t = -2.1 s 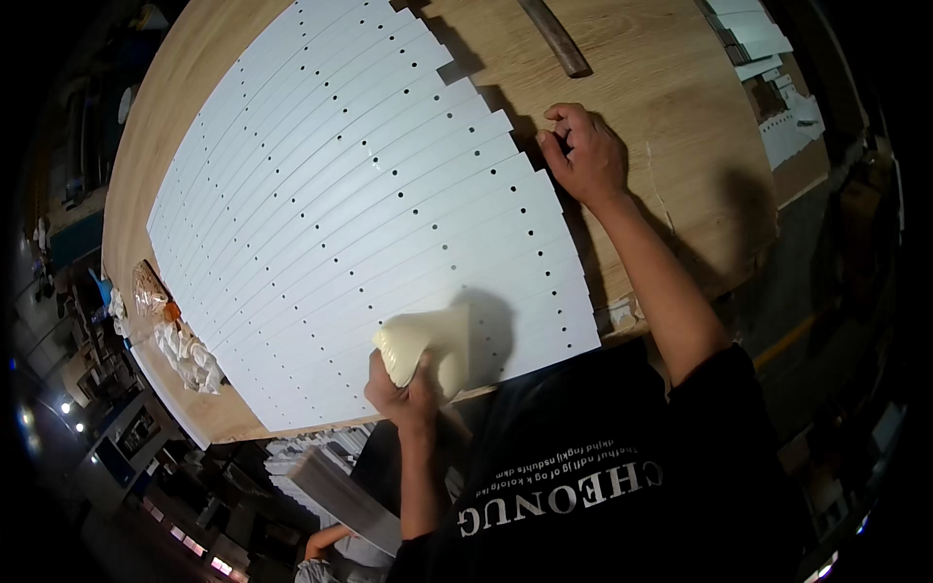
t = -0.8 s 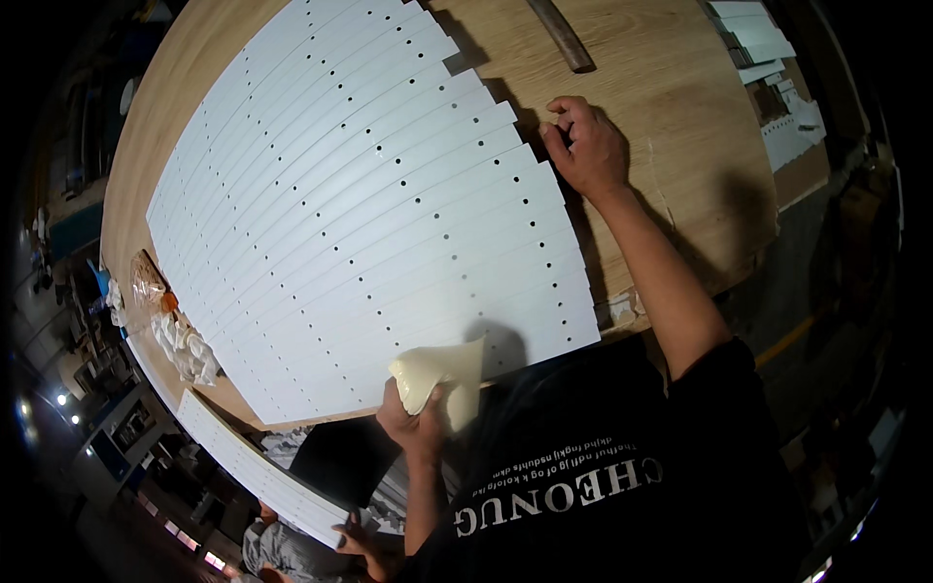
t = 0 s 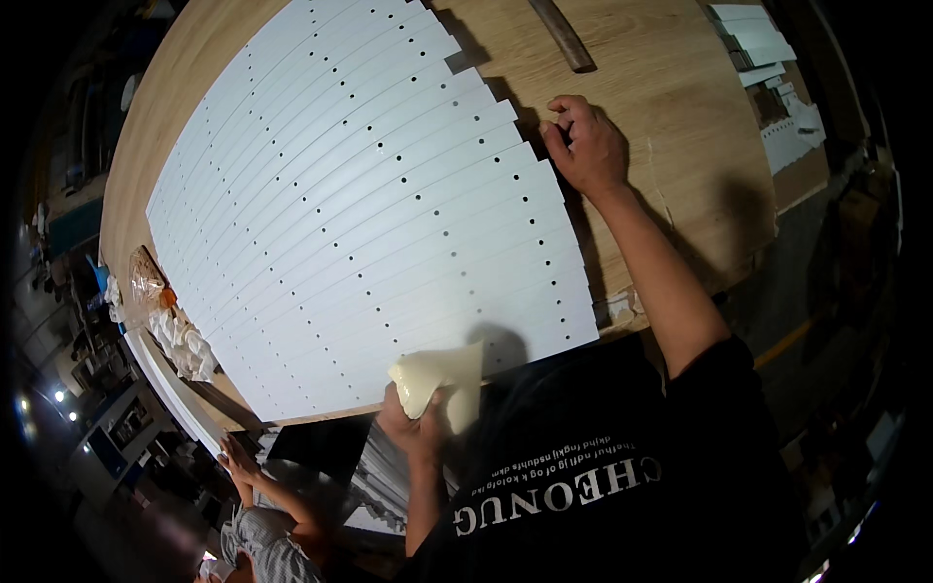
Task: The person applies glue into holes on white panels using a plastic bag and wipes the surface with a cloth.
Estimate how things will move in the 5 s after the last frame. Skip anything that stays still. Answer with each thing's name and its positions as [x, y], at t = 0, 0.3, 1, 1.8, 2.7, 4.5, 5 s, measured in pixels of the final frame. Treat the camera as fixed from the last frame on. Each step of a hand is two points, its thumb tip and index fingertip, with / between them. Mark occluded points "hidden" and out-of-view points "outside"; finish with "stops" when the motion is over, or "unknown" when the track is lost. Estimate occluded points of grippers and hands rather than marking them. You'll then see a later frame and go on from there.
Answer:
plastic bag of cream-colored glue: [440, 380] [450, 386] [456, 399] [357, 465] [397, 424] [381, 395] [375, 390]
left hand: [436, 384]/[416, 377] [449, 388]/[426, 380] [458, 404]/[432, 390] [318, 473]/[350, 437] [387, 426]/[384, 420] [376, 397]/[367, 395] [368, 390]/[359, 389]
right hand: [548, 127]/[556, 106] [548, 126]/[557, 107] [547, 124]/[556, 105] [549, 119]/[557, 99] [560, 109]/[571, 91] stops

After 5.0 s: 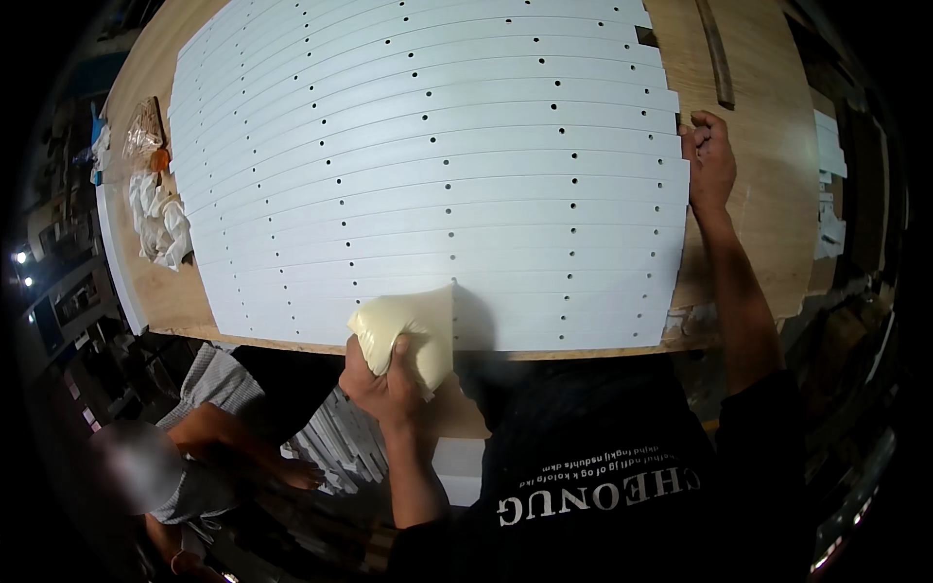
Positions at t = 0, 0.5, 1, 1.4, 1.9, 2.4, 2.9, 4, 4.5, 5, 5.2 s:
plastic bag of cream-colored glue: [407, 332] [403, 324] [402, 310] [400, 299] [401, 284] [392, 270] [389, 255] [385, 214] [380, 197] [374, 185] [372, 177]
left hand: [400, 330]/[384, 325] [393, 321]/[380, 316] [388, 310]/[383, 301] [389, 296]/[375, 290] [393, 278]/[381, 274] [380, 265]/[368, 261] [374, 249]/[365, 248] [365, 208]/[357, 205] [360, 190]/[353, 187] [350, 175]/[350, 169] [348, 168]/[345, 165]

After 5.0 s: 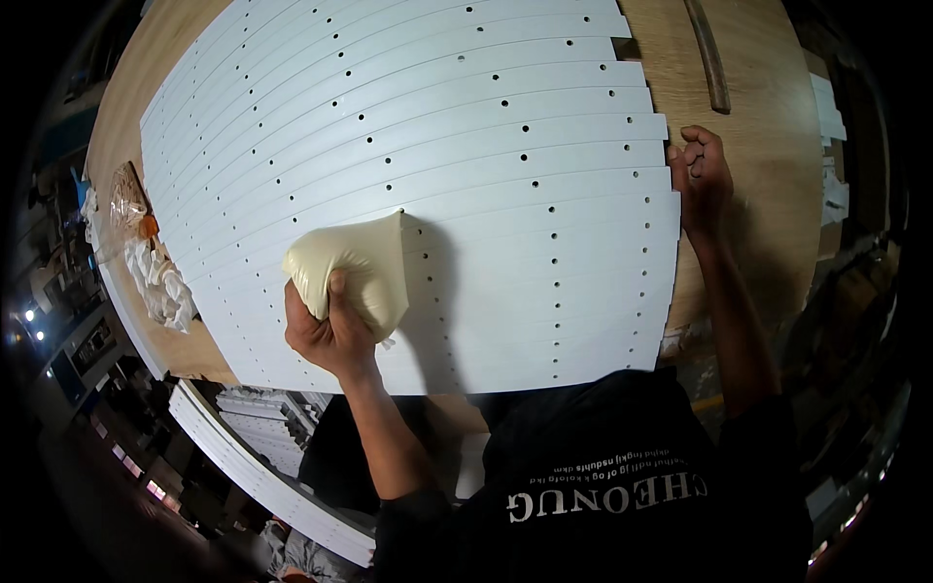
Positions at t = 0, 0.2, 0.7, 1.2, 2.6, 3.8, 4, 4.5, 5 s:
plastic bag of cream-colored glue: [351, 271] [348, 263] [338, 252] [329, 233] [311, 190] [276, 162] [282, 160] [277, 132] [293, 120]
left hand: [326, 268]/[326, 257] [323, 262]/[319, 254] [314, 247]/[311, 242] [302, 224]/[301, 220] [282, 179]/[283, 179] [241, 154]/[250, 151] [250, 147]/[258, 146] [243, 119]/[254, 121] [262, 101]/[272, 107]

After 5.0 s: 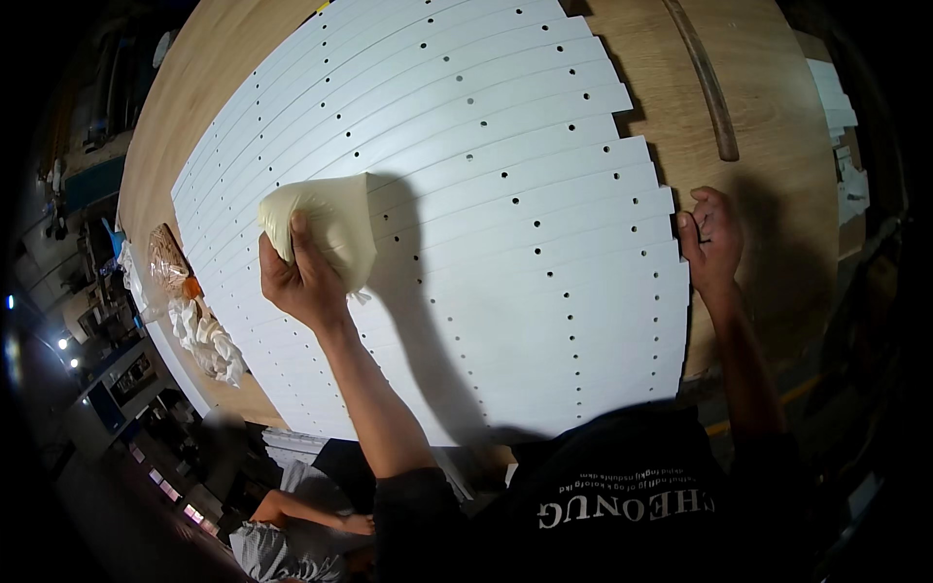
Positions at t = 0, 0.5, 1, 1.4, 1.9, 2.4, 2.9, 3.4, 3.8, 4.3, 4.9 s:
plastic bag of cream-colored glue: [322, 227] [308, 211] [301, 200] [300, 189] [286, 174] [289, 166] [275, 159] [271, 140] [282, 127] [273, 113] [279, 100]
left hand: [290, 213]/[300, 214] [275, 197]/[285, 199] [266, 188]/[279, 188] [268, 175]/[280, 178] [251, 160]/[264, 158] [256, 151]/[270, 152] [243, 143]/[256, 141] [237, 125]/[250, 124] [252, 104]/[264, 112] [242, 93]/[256, 97] [249, 80]/[261, 85]

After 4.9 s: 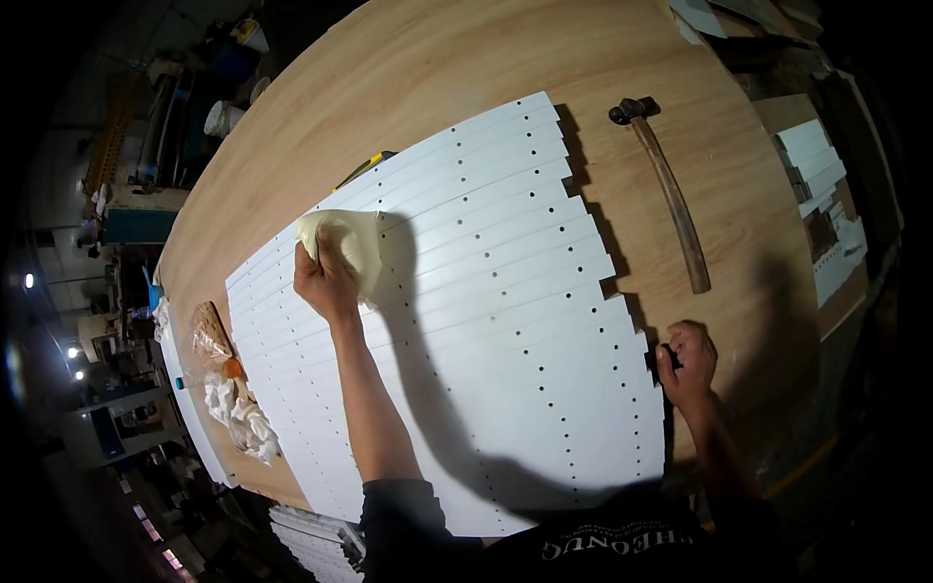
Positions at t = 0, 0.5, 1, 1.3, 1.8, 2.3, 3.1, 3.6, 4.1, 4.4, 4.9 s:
plastic bag of cream-colored glue: [344, 248] [343, 237] [339, 223] [342, 218] [332, 201] [294, 286] outside [344, 519] [322, 431] [320, 441] [311, 448]
left hand: [320, 226]/[328, 230] [320, 215]/[329, 219] [314, 201]/[322, 205] [320, 195]/[328, 201] [311, 181]/[316, 185] [278, 295]/[269, 286] [397, 571]/[406, 542] [322, 508]/[330, 492] [301, 419]/[312, 405] [307, 421]/[314, 413] [305, 423]/[312, 422]
right hand: [663, 346]/[673, 329] [662, 348]/[672, 332] [660, 352]/[672, 335] [660, 351]/[672, 335] [661, 352]/[672, 337] [660, 349]/[671, 332] [662, 315]/[672, 297] [739, 421]/[751, 406] [522, 300]/[528, 235] [405, 176]/[398, 137] [414, 192]/[395, 151]

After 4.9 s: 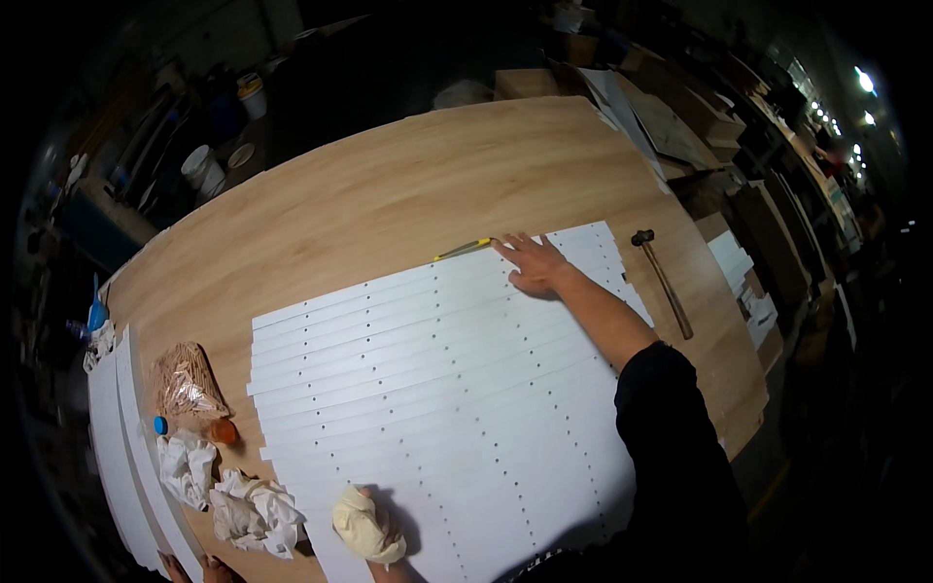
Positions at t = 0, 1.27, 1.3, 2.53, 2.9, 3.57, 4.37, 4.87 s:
plastic bag of cream-colored glue: [367, 526] [390, 508] [391, 507] [443, 530] [405, 479] [405, 536] outside [446, 577]
crumpled white cloth: [185, 468] [185, 468] [185, 468] [185, 495] [231, 451] [782, 441] [693, 367] [695, 367]
left hand: [359, 496]/[369, 494] [362, 490]/[383, 482] [363, 490]/[382, 482] [395, 470]/[422, 462] [388, 461]/[414, 450] [373, 515]/[403, 493] outside/[465, 550] [408, 571]/[443, 539]
right hand: [514, 274]/[499, 240] [520, 537]/[451, 481] [462, 559]/[399, 500] [180, 493]/[180, 483] [279, 471]/[267, 432] [792, 448]/[804, 432] [696, 372]/[695, 357] [720, 352]/[719, 342]

